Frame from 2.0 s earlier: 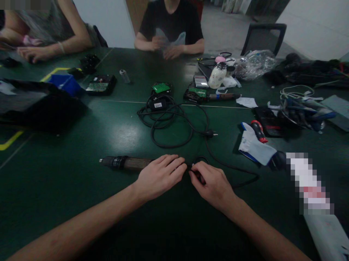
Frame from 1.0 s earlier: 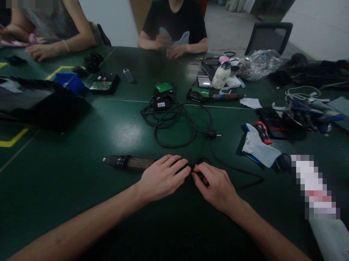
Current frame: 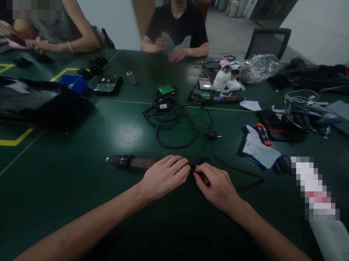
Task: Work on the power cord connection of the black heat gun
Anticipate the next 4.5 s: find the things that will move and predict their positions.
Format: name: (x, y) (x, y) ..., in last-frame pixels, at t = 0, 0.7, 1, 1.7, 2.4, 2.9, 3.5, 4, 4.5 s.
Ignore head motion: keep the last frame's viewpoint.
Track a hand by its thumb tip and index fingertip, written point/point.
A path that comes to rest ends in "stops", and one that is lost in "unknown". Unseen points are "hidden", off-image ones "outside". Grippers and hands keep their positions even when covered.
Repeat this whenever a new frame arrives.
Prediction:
black and brown heat gun: (141, 163) (141, 165) (142, 165) (142, 163) (140, 161) (142, 159) (146, 158) stops
left hand: (187, 174)/(189, 168) (186, 174)/(189, 169) (186, 176)/(190, 169) (187, 169)/(189, 164) (188, 172)/(185, 168) (187, 180)/(184, 173) (185, 175)/(189, 167) (184, 176)/(190, 169) (184, 177)/(191, 170)

